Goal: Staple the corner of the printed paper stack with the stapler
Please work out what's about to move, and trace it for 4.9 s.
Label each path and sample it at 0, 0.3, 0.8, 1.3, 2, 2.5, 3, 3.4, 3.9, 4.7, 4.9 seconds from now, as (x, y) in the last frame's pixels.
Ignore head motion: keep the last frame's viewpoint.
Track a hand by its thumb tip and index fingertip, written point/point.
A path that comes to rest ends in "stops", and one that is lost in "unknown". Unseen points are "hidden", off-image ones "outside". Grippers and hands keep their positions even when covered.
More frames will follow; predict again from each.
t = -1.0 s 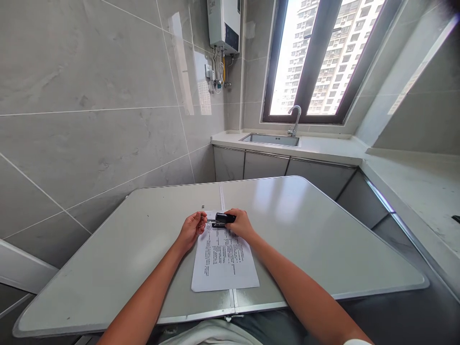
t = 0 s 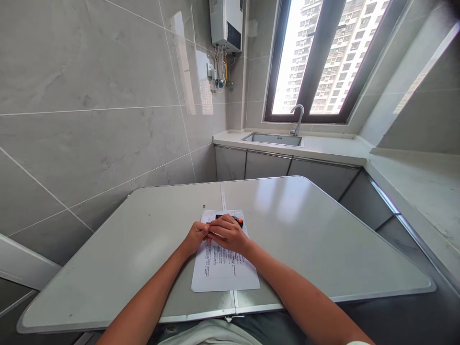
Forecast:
small strip of staples: (203, 206) (203, 206) (203, 206) (203, 206) (205, 212) (207, 217) hidden hidden hidden hidden hidden
small strip of staples: hidden hidden (259, 206) (256, 206) (249, 205) (253, 205) stops
left hand: (207, 228)/(206, 242) (205, 226)/(212, 237) (199, 213)/(201, 218) (198, 216)/(201, 209) (201, 215)/(204, 215) (207, 220)/(208, 216) (213, 226)/(215, 225) (215, 230)/(215, 226) (215, 229)/(215, 226) (215, 232)/(213, 234) (217, 229)/(212, 233)
right hand: (211, 233)/(208, 233) (215, 228)/(211, 227) (258, 206)/(256, 205) (257, 205)/(253, 205) (250, 206)/(245, 206) (234, 211)/(232, 212) (225, 229)/(220, 221) stops

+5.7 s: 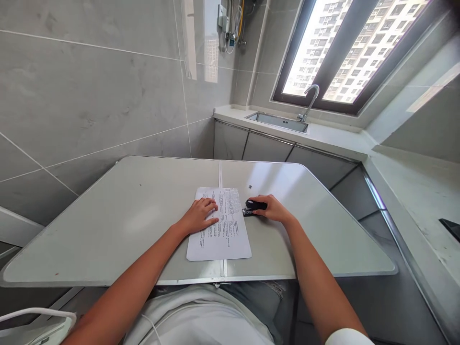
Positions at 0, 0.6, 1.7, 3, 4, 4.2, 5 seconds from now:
black stapler with orange button: (254, 207) (249, 206) (247, 207) (216, 213) (185, 215) stops
printed paper stack: (218, 224) (218, 225) (217, 225) (218, 230) (244, 230) (241, 237) (192, 232)
left hand: (217, 220)/(218, 212) (217, 220)/(217, 213) (217, 221)/(217, 214) (176, 185)/(179, 188) (168, 184)/(173, 188) (168, 183)/(174, 187) (165, 182)/(163, 198)
right hand: (254, 211)/(247, 202) (246, 208)/(238, 199) (247, 210)/(240, 207) (222, 216)/(224, 215) (240, 199)/(241, 189) (233, 201)/(233, 190) (188, 197)/(190, 186)

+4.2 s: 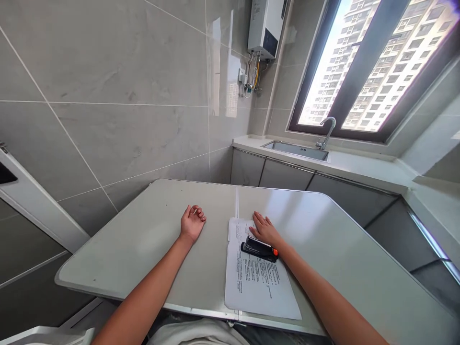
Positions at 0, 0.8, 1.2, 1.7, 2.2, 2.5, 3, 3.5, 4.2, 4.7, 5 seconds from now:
black stapler with orange button: (259, 249) (259, 249) (259, 249) (259, 249) (259, 249) (259, 249) (234, 239) (233, 226) stops
printed paper stack: (259, 269) (208, 255) (205, 252) (202, 252) (217, 257) (234, 258) stops
left hand: (192, 204)/(196, 208) (190, 202)/(186, 217) (192, 202)/(190, 214) (194, 204)/(190, 217) (201, 206)/(196, 219) (221, 223)/(218, 229) (222, 231)/(225, 229) (215, 231)/(223, 225) (223, 232)/(224, 228) stops
right hand: (250, 226)/(251, 215) (207, 218)/(209, 208) (217, 211)/(220, 210) (221, 223)/(221, 211) (233, 226)/(231, 227) (249, 229)/(246, 230) (238, 253)/(237, 240) (238, 229)/(234, 220) (249, 221)/(249, 229) unknown

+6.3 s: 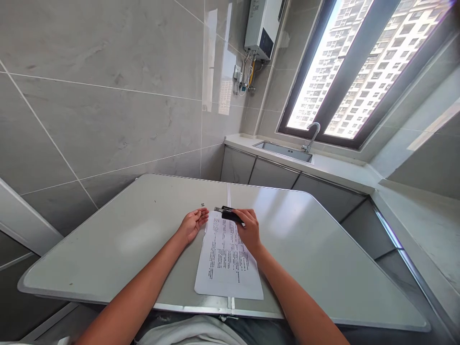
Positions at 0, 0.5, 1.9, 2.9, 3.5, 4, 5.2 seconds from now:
black stapler with orange button: (231, 215) (229, 223) (230, 224) (230, 224) (230, 224) (230, 224) (226, 225)
small strip of staples: (203, 204) (203, 204) (203, 204) hidden (212, 218) (214, 219) hidden
left hand: (204, 212)/(207, 210) (213, 214)/(218, 208) (204, 218)/(207, 216) (200, 216)/(204, 218) (214, 219)/(214, 217) (214, 220)/(215, 218) (215, 220)/(217, 220)
right hand: (237, 219)/(231, 213) (228, 225)/(230, 213) (261, 215)/(255, 215) (258, 216)/(252, 213) (252, 217)/(245, 216) (235, 220)/(233, 210) (228, 229)/(225, 220)

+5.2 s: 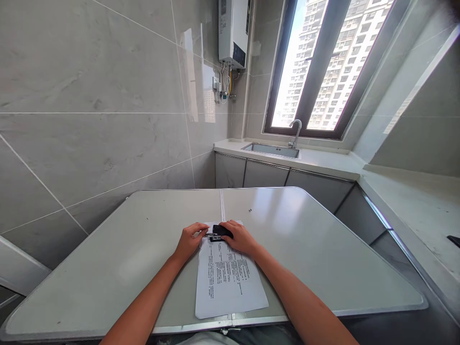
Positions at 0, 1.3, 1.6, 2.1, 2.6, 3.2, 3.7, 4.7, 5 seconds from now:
black stapler with orange button: (221, 233) (221, 233) (222, 233) (222, 241) (235, 218) (255, 229) (254, 234) (243, 235) (242, 234)
printed paper stack: (229, 270) (229, 270) (229, 270) (229, 270) (232, 270) (225, 252) stops
left hand: (208, 230)/(211, 229) (211, 236)/(212, 236) (208, 237)/(212, 235) (211, 244)/(211, 239) (214, 240)/(215, 233) (211, 242)/(212, 232) (211, 242)/(212, 231) (221, 261)/(234, 248) (220, 263)/(234, 251)
right hand: (223, 237)/(218, 228) (223, 237)/(218, 228) (222, 237)/(218, 228) (221, 245)/(217, 234) (234, 222)/(234, 213) (254, 234)/(248, 226) (248, 239)/(246, 234) (236, 241)/(235, 237) (236, 240)/(230, 231)

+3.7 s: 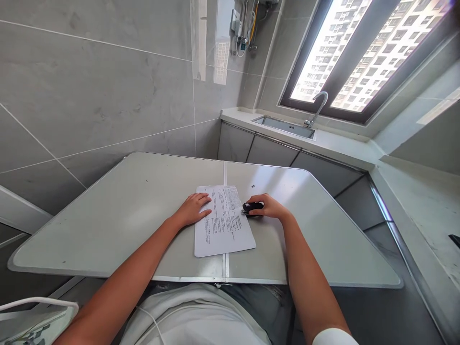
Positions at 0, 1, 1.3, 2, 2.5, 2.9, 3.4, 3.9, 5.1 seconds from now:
black stapler with orange button: (253, 208) (242, 207) (242, 207) (242, 209) (238, 212) (235, 210) (256, 202) (220, 203) (250, 210)
printed paper stack: (223, 221) (223, 222) (222, 223) (221, 223) (221, 224) (220, 224) (220, 224) (217, 225) (247, 227)
left hand: (210, 210)/(212, 201) (219, 228)/(233, 219) (218, 230)/(232, 221) (218, 231)/(232, 221) (218, 231)/(232, 221) (217, 231)/(231, 221) (215, 229)/(229, 225) (207, 199)/(203, 208) (203, 196)/(196, 206)
right hand: (249, 212)/(246, 208) (236, 213)/(235, 209) (236, 211)/(231, 203) (236, 214)/(230, 209) (237, 215)/(231, 213) (237, 216)/(230, 213) (261, 206)/(260, 205) (223, 209)/(225, 207) (270, 192)/(269, 194)

